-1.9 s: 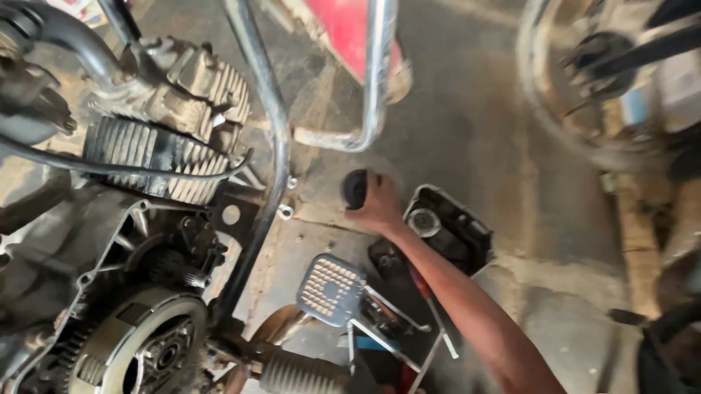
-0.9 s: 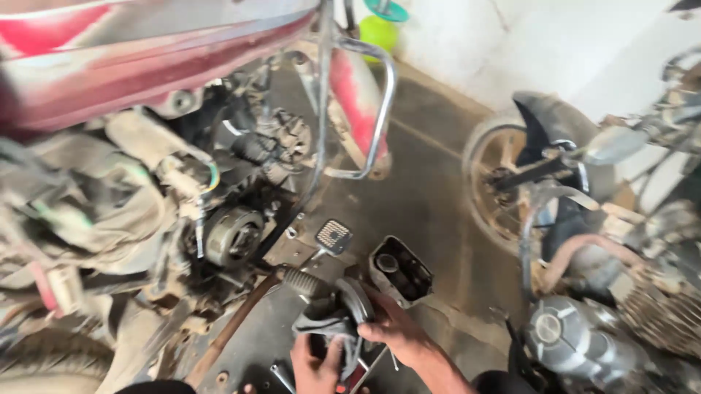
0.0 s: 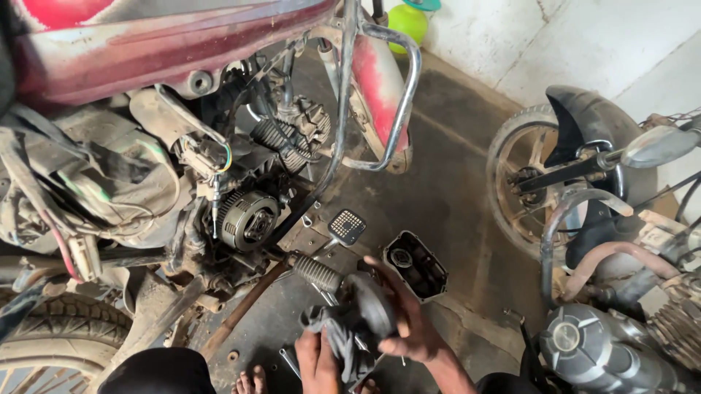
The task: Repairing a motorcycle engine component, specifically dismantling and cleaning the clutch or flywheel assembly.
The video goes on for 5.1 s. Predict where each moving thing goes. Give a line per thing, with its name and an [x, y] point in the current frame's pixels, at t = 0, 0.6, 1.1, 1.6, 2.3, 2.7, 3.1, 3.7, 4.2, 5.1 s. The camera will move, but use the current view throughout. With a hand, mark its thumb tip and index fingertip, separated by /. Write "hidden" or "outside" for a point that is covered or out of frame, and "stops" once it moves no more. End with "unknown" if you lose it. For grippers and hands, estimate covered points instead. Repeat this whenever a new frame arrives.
round metal clutch plate with hub: [371, 306] [373, 298] [364, 343] [359, 322] [367, 331] [349, 339] [337, 322] [328, 321] [325, 324] [333, 317]
dark grey cleaning rag: [340, 337] [324, 311] [325, 327] [324, 338] [330, 335] [327, 351] [314, 343] [311, 342] [307, 340] [307, 336]
left hand: [324, 328]/[326, 316] [349, 328]/[335, 309] [329, 326]/[327, 300] [322, 331]/[321, 315] [334, 325]/[333, 303] [315, 316]/[330, 313] [301, 339]/[315, 329] [296, 312]/[307, 304] [287, 317]/[298, 308] [307, 336]/[316, 324]
right hand: [385, 344]/[371, 259] [411, 283]/[371, 269] [394, 326]/[388, 332] [392, 293]/[360, 293] [389, 297]/[358, 302] [361, 292]/[334, 309] [382, 275]/[351, 293] [347, 294]/[345, 285] [361, 345]/[370, 334] [353, 291]/[362, 287]

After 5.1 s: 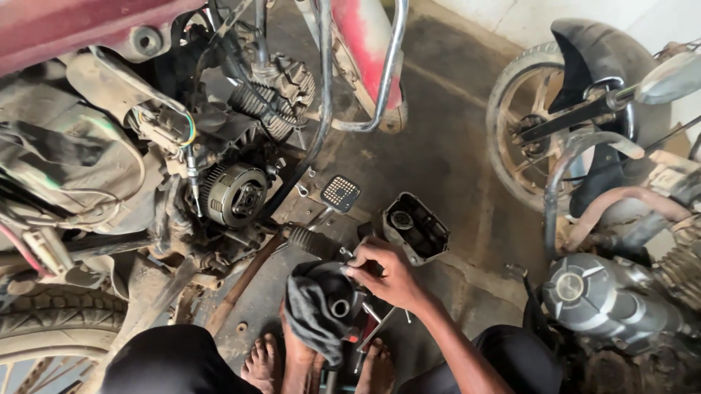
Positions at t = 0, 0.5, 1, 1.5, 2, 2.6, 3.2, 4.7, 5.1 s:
round metal clutch plate with hub: [334, 295] [322, 287] [329, 287] [333, 299] [358, 317] [373, 302] [371, 310] [369, 290] [373, 272]
dark grey cleaning rag: [312, 313] [303, 314] [306, 313] [300, 316] [326, 316] [333, 317] [338, 322] [334, 322] [365, 334]
left hand: [310, 314]/[319, 302] [313, 376]/[318, 361] [316, 381]/[317, 365] [300, 297]/[300, 287] [329, 292]/[319, 298] [339, 307]/[333, 282] [341, 303]/[329, 306] [338, 303]/[332, 311] [364, 305]/[364, 304]
right hand: [351, 270]/[361, 266] [362, 293]/[353, 263] [348, 258]/[348, 257] [350, 266]/[343, 271] [354, 288]/[361, 298] [381, 268]/[387, 281] [376, 277]/[382, 290] [382, 252]/[377, 266] [409, 235]/[398, 249]

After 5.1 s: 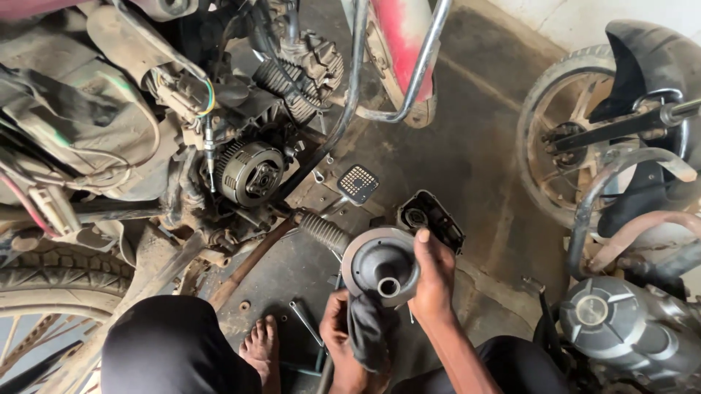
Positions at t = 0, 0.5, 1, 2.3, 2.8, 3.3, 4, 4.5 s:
round metal clutch plate with hub: [381, 268] [372, 283] [368, 284] [359, 293] [361, 300] [373, 284] [358, 314] [366, 307]
dark grey cleaning rag: [367, 331] [333, 307] [328, 303] [319, 306] [311, 322] [327, 315] [334, 307] [338, 309]
left hand: [368, 301]/[368, 299] [335, 284]/[329, 291] [329, 287]/[306, 277] [325, 283]/[301, 269] [288, 281]/[295, 269] [322, 294]/[340, 291] [342, 299]/[344, 286] [342, 310]/[343, 300]
right hand: [422, 234]/[410, 247] [412, 248]/[409, 268] [395, 247]/[384, 258] [384, 257]/[379, 276] [399, 259]/[377, 265] [415, 248]/[404, 274] [371, 272]/[373, 294] [385, 266]/[389, 292]

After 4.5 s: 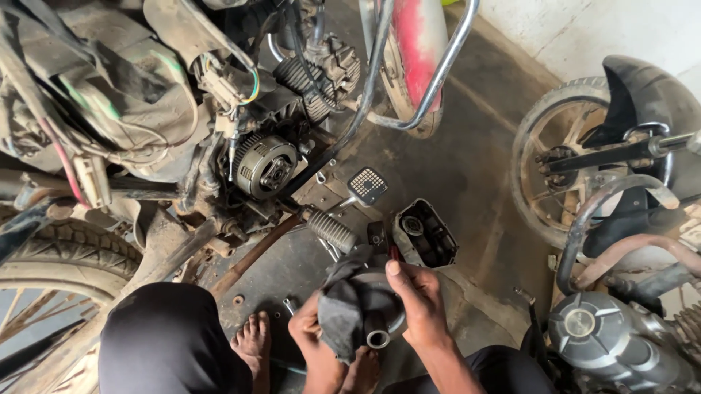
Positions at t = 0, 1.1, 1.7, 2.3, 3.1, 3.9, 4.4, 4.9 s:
round metal clutch plate with hub: [372, 305] [375, 280] [372, 288] [378, 282] [368, 298] [374, 276] [363, 302] [355, 287]
dark grey cleaning rag: [343, 306] [352, 322] [337, 298] [344, 297] [336, 307] [366, 327] [336, 278] [334, 312]
left hand: [347, 307]/[348, 298] [352, 296]/[355, 279] [346, 298]/[349, 291] [347, 302]/[351, 287] [347, 298]/[347, 277] [368, 318]/[373, 315] [330, 297]/[326, 283] [339, 297]/[344, 275]
right hand: [393, 266]/[395, 292] [413, 247]/[403, 262] [399, 250]/[382, 259] [419, 248]/[399, 261] [392, 257]/[377, 273] [422, 251]/[398, 266] [386, 262]/[374, 280] [381, 253]/[369, 266]

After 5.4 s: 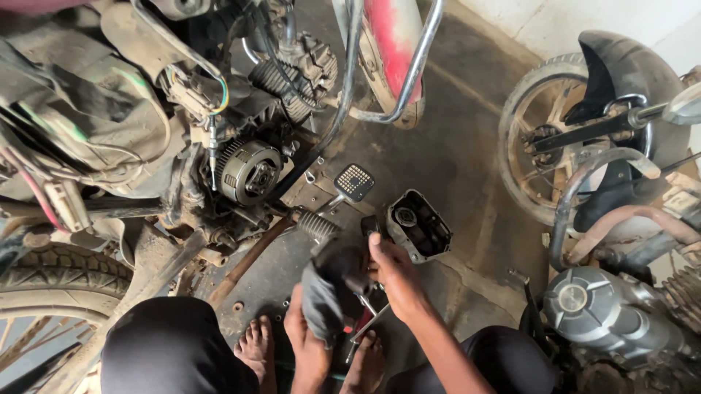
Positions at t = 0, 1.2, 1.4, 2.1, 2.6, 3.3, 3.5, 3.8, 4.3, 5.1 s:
round metal clutch plate with hub: [345, 268] [369, 276] [360, 283] [320, 279] [349, 298] [355, 327] [336, 301] [339, 292] [364, 309] [385, 281]
dark grey cleaning rag: [323, 301] [345, 315] [337, 314] [294, 311] [306, 307] [329, 299] [298, 297] [302, 304] [330, 295] [365, 320]
left hand: [318, 305]/[322, 284] [338, 306]/[337, 281] [335, 301]/[344, 283] [288, 301]/[297, 282] [307, 297]/[310, 289] [329, 307]/[328, 289] [299, 289]/[306, 281] [299, 301]/[302, 284] [320, 309]/[334, 283] [367, 333]/[357, 309]
right hand: [378, 240]/[365, 256] [410, 258]/[371, 231] [394, 259]/[359, 234] [343, 289]/[354, 261] [383, 290]/[382, 267] [365, 295]/[366, 301] [354, 297]/[343, 273] [353, 284]/[344, 269] [374, 295]/[356, 277] [399, 267]/[386, 250]

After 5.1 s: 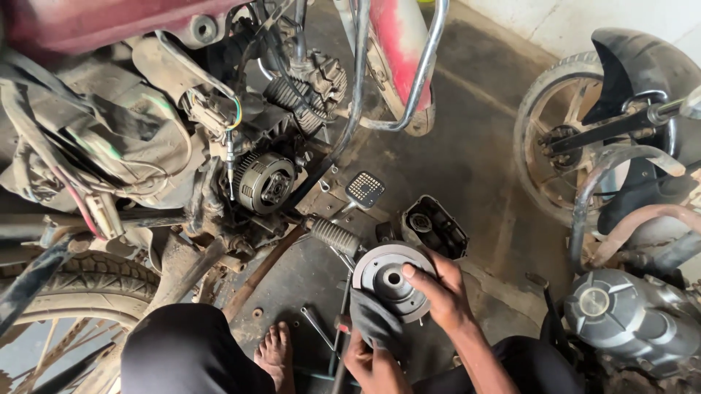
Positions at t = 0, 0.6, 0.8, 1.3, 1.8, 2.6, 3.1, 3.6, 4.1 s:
round metal clutch plate with hub: [394, 282] [370, 312] [377, 298] [388, 279] [389, 257] [317, 207] [328, 214] [335, 219] [343, 223]
dark grey cleaning rag: [376, 321] [378, 274] [374, 244] [357, 297] [341, 348] stops
red-handled screwdriver: [406, 260] [406, 260] [406, 260] [406, 260] [406, 260] [406, 260] [406, 260] [406, 260] [392, 262]
left hand: [379, 335]/[369, 311] [356, 276]/[377, 257] [352, 258]/[360, 246] [350, 305]/[355, 304] [367, 253]/[375, 249] [294, 213]/[303, 196] [306, 217]/[315, 202] [313, 225]/[324, 206] [310, 230]/[329, 211]
right hand: [408, 269]/[396, 251] [384, 295]/[373, 286] [390, 284]/[377, 272] [407, 265]/[393, 249] [413, 250]/[402, 234] [338, 344]/[350, 310] [330, 323]/[346, 318] [375, 330]/[380, 332] [390, 265]/[392, 262]

